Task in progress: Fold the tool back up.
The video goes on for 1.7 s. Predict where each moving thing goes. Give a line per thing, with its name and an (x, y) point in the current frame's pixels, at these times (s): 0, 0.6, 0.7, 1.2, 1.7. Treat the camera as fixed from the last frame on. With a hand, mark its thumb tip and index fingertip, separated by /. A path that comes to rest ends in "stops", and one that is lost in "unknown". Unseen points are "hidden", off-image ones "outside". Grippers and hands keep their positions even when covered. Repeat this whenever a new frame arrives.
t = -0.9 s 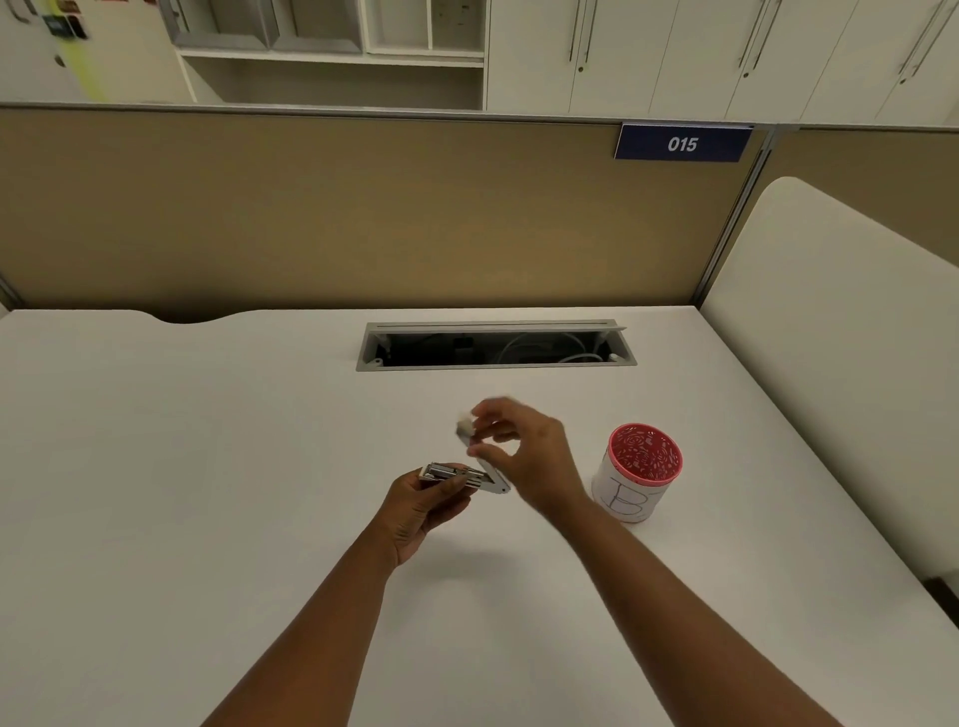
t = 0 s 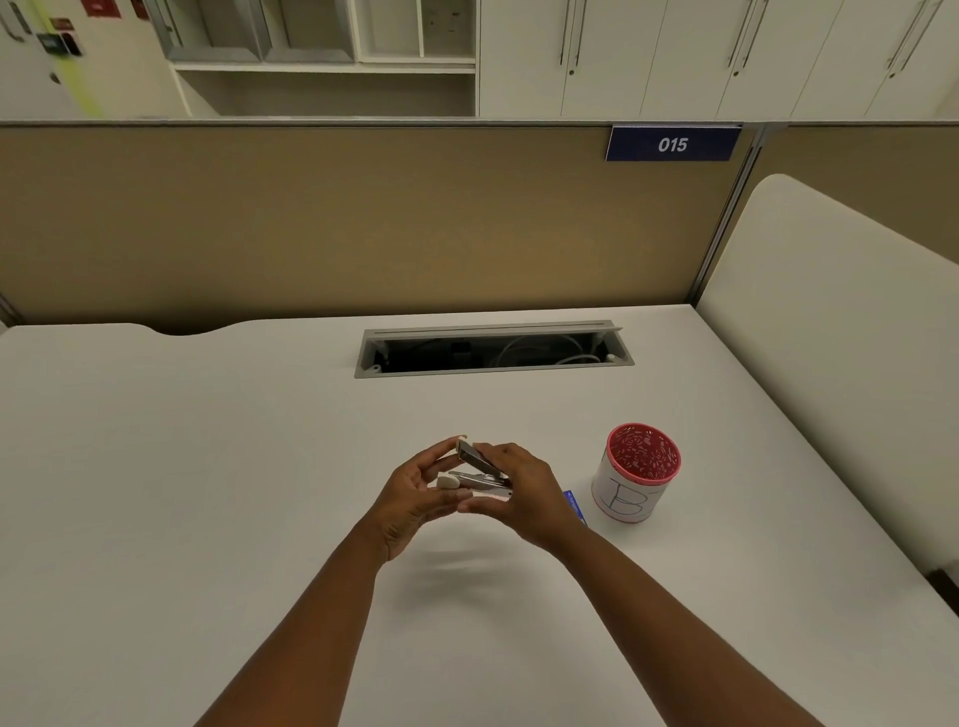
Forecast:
white and silver stapler: (477, 474) (475, 480) (474, 480) (470, 481) (452, 506)
left hand: (472, 496)/(463, 439) (453, 502)/(455, 466) (450, 502)/(452, 467) (438, 502)/(438, 470) (434, 529)/(428, 494)
right hand: (459, 497)/(467, 442) (460, 491)/(461, 460) (458, 490)/(460, 463) (470, 497)/(467, 453) (481, 510)/(468, 491)

